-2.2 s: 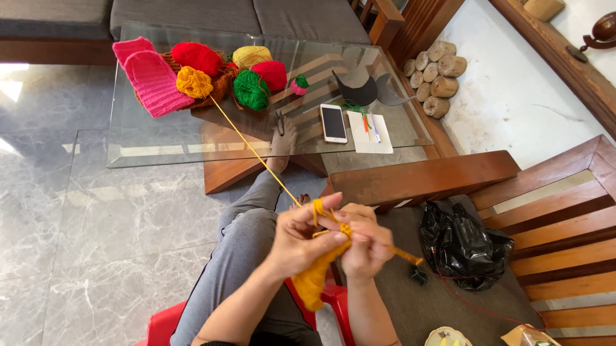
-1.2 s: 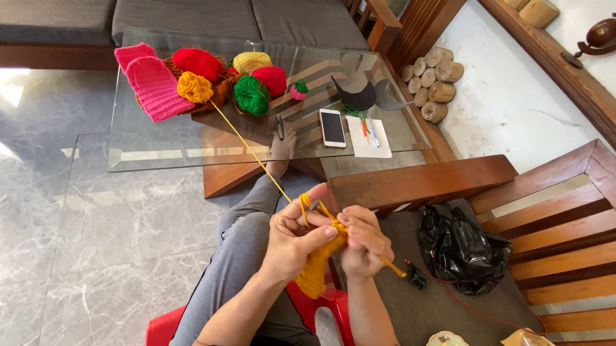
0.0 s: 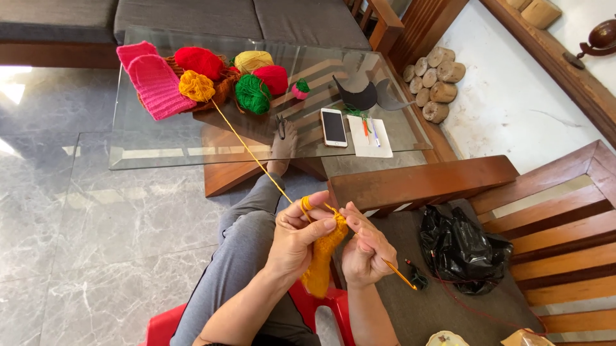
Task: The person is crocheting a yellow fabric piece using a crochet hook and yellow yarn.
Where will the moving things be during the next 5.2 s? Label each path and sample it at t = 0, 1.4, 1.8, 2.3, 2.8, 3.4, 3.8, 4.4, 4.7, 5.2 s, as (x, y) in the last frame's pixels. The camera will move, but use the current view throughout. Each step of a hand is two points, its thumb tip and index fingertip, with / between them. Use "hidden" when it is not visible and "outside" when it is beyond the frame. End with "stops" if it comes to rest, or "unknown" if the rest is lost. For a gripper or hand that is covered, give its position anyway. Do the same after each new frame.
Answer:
yellow crocheted fabric piece: (321, 259) (297, 266) (321, 267) (315, 288) (238, 328) outside outside outside outside outside
orange crochet hook: (372, 247) (386, 225) (367, 221) (352, 236) (274, 278) (192, 322) (226, 285) (240, 273) (237, 273) (261, 291)
left hand: (332, 224)/(325, 196) (333, 226)/(327, 213) (347, 222)/(313, 177) (255, 249)/(230, 266) (233, 314)/(201, 233) (174, 304)/(140, 241) (181, 318)/(140, 253) (195, 313)/(152, 257) (191, 313)/(144, 260) (195, 337)/(168, 261)
right hand: (368, 247)/(361, 235) (389, 223)/(375, 222) (373, 222)/(362, 220) (340, 237)/(328, 244) (262, 279)/(254, 277) (183, 309)/(176, 306) (224, 286)/(216, 281) (247, 269)/(236, 269) (242, 270)/(232, 272) (262, 292)/(250, 287)

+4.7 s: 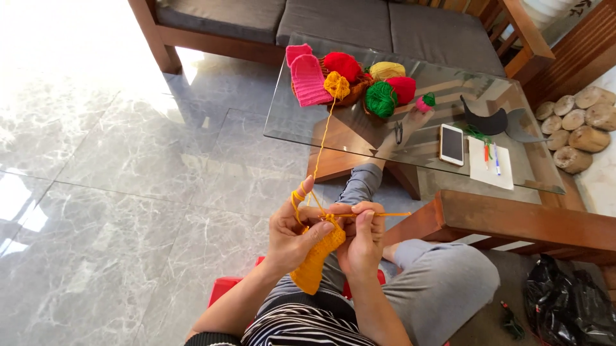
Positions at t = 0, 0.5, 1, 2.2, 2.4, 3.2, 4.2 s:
yellow crocheted fabric piece: (315, 258) (311, 264) (302, 272) (326, 260) (322, 263) (324, 269) (311, 274)
orange crochet hook: (367, 214) (385, 234) (386, 252) (373, 237) (349, 246) (370, 242) (383, 242)
left hand: (332, 228)/(310, 179) (335, 243)/(326, 185) (321, 247)/(345, 212) (338, 236)/(322, 191) (335, 235)/(317, 191) (333, 237)/(329, 197) (331, 244)/(332, 221)
right hand: (373, 213)/(362, 213) (388, 233)/(375, 229) (379, 255)/(367, 247) (362, 229)/(354, 228) (335, 238)/(335, 233) (363, 241)/(357, 234) (387, 244)/(370, 242)

